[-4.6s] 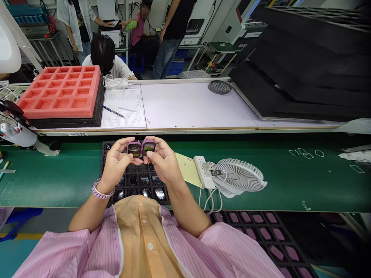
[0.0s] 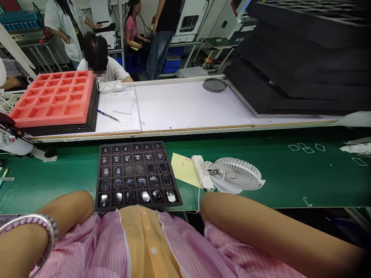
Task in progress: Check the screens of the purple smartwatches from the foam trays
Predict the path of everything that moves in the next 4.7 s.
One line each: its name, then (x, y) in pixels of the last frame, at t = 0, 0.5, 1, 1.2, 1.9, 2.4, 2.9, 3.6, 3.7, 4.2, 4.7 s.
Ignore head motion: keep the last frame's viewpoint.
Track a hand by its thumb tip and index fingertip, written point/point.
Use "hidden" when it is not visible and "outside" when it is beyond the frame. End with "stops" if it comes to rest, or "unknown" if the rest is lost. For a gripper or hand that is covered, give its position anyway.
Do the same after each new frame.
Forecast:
purple smartwatch: hidden hidden (112, 151) (122, 150) (132, 154) (132, 149) (125, 79) outside outside (119, 43) (125, 129)
purple smartwatch: hidden hidden (198, 148) (145, 150) (149, 153) (148, 147) (147, 76) outside outside (162, 46) (145, 128)

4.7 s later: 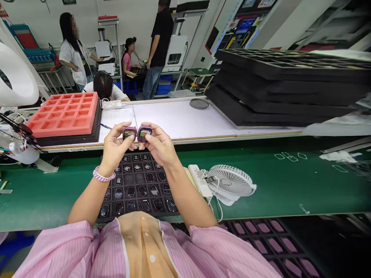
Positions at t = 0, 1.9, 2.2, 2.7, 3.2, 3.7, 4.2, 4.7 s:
purple smartwatch: (129, 134) hidden (127, 180) (131, 179) (129, 179) (129, 179) hidden hidden
purple smartwatch: (144, 134) (166, 158) (142, 178) (140, 179) hidden hidden hidden hidden
purple smartwatch: (151, 177) (151, 177) (151, 177) (151, 177) (151, 177) (152, 176) (130, 162) (134, 166)
purple smartwatch: (162, 176) (162, 176) (162, 176) (162, 176) (162, 176) (160, 175) (144, 164) (148, 166)
right hand: (144, 136)/(142, 125) (166, 165)/(159, 161) (141, 179)/(141, 174) (140, 184)/(138, 175) (164, 177)/(165, 176) (157, 175)/(159, 175) (148, 167)/(144, 158) (152, 171)/(145, 162)

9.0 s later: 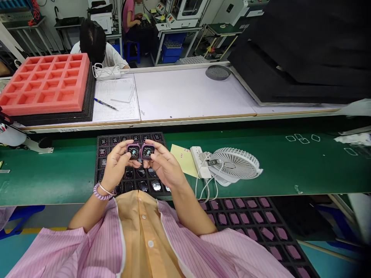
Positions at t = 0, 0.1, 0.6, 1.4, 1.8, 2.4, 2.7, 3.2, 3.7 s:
purple smartwatch: (133, 151) (133, 153) (134, 154) (136, 155) (137, 156) (137, 156) (137, 157) (138, 157) (141, 148)
purple smartwatch: (148, 151) (148, 153) (149, 154) (151, 154) (152, 155) (151, 155) (151, 155) (152, 156) (169, 147)
left hand: (134, 153)/(132, 142) (134, 154)/(132, 143) (138, 156)/(134, 146) (137, 154)/(135, 146) (138, 156)/(136, 148) (139, 156)/(136, 148) (139, 158)/(136, 148) (141, 158)/(137, 148) (145, 151)/(144, 136)
right hand: (149, 154)/(146, 141) (147, 156)/(146, 143) (146, 157)/(145, 146) (146, 155)/(146, 146) (148, 153)/(147, 146) (149, 156)/(147, 147) (147, 155)/(146, 147) (150, 158)/(149, 148) (166, 155)/(167, 136)

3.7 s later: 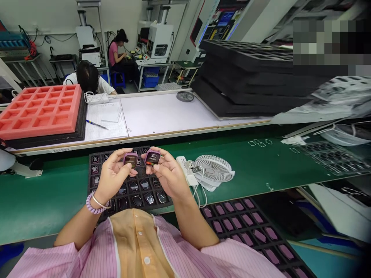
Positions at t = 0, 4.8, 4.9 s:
purple smartwatch: (130, 161) (99, 151) (111, 150)
purple smartwatch: (153, 158) (235, 161) (150, 147)
left hand: (133, 163)/(132, 151) (112, 158)/(101, 135) (121, 159)/(110, 138)
right hand: (151, 164)/(150, 149) (178, 152)/(169, 145) (155, 154)/(149, 139)

